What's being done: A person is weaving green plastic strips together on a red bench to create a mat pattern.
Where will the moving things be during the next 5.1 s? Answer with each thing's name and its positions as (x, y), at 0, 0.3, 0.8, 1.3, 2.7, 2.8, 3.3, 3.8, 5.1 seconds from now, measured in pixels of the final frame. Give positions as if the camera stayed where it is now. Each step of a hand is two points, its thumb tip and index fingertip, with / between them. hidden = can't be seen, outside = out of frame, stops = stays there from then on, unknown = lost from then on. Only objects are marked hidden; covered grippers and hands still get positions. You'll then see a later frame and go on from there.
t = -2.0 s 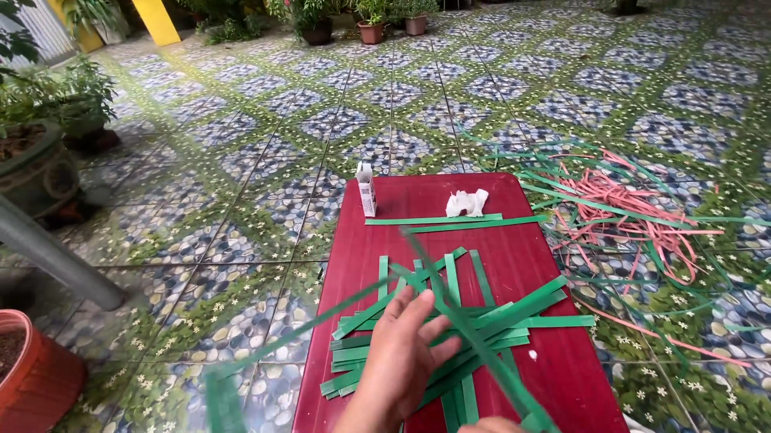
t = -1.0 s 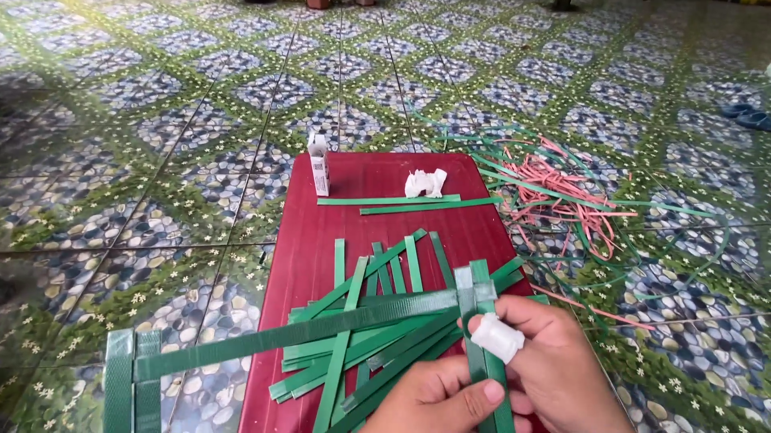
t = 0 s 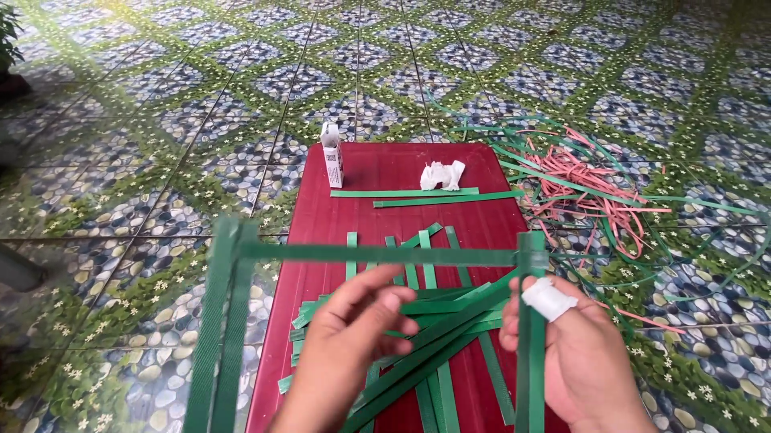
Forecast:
rectangular frame of green strips: (385, 255) (418, 224) (526, 158) (333, 304) (371, 396) (370, 396) (392, 403) (258, 381) (116, 243)
pile of green plastic strips: (422, 331) (422, 331) (422, 331) (422, 331) (422, 331) (422, 331) (422, 331) (422, 331) (397, 338)
left hand: (395, 300)/(404, 274) (462, 390)/(459, 389) unknown
right hand: (531, 289)/(523, 284) (570, 268)/(555, 263) (746, 240)/(727, 243) (566, 341)/(551, 313) outside/(549, 318) outside/(546, 314) (546, 429)/(517, 341) (613, 408)/(578, 325) (445, 330)/(376, 291)

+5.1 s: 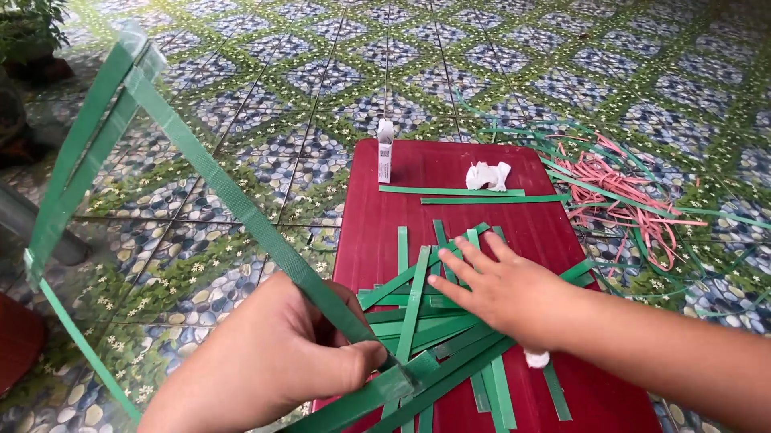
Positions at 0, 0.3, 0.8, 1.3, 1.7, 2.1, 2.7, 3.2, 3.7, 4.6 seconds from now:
rectangular frame of green strips: (247, 216) (252, 220) (250, 218) (260, 221) (260, 216) (316, 215) (351, 229) (492, 281) (531, 341) (516, 344)
pile of green plastic strips: (452, 327) (445, 325) (446, 320) (457, 324) (445, 254) (434, 227) (442, 229) (454, 231) (454, 231) (473, 228)
left hand: (376, 354)/(350, 367) (371, 352)/(356, 362) (371, 352)/(349, 364) (374, 358)/(340, 369) (377, 355)/(341, 363) (406, 346)/(408, 346) (429, 337)/(396, 334) outside/(507, 416) outside (452, 245)/(471, 212)
right hand: (499, 322)/(432, 281) (490, 316)/(409, 283) (498, 333)/(407, 285) (508, 338)/(454, 293) (461, 267)/(455, 245) (455, 236)/(445, 214) (490, 266)/(480, 222) (620, 297)/(599, 272) (592, 307)/(581, 289) (573, 226)/(578, 207)

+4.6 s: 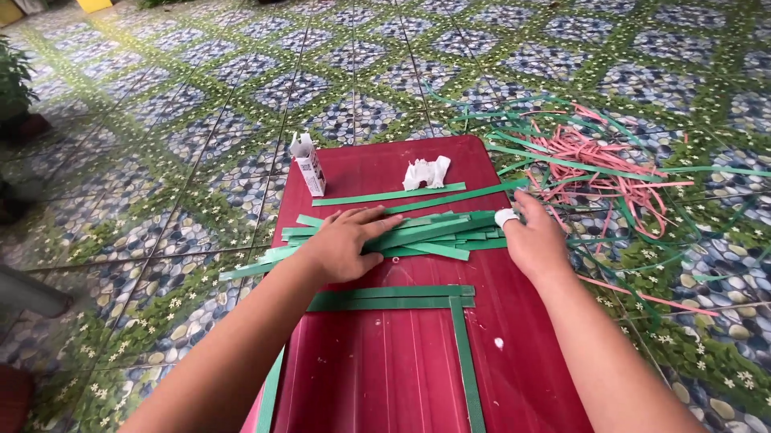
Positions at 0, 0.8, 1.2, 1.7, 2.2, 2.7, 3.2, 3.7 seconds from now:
pile of green plastic strips: (410, 233) (395, 233) (397, 231) (398, 226) (397, 223) (402, 221) (405, 220) (385, 225)
small white carton: (308, 165) (308, 165) (308, 165) (308, 165) (308, 165) (308, 165) (320, 151) (324, 142)
left hand: (380, 256)/(400, 217) (317, 213)/(307, 209) (357, 287)/(334, 209) (352, 266)/(335, 208) (355, 264)/(339, 199) (365, 264)/(353, 189) (388, 250)/(375, 191) (339, 146)/(303, 143)
right hand: (506, 218)/(515, 195) (480, 226)/(491, 193) (452, 266)/(466, 198) (462, 246)/(492, 169) (455, 240)/(472, 185) (454, 234)/(454, 199) (454, 237)/(459, 197) (451, 232)/(457, 185)

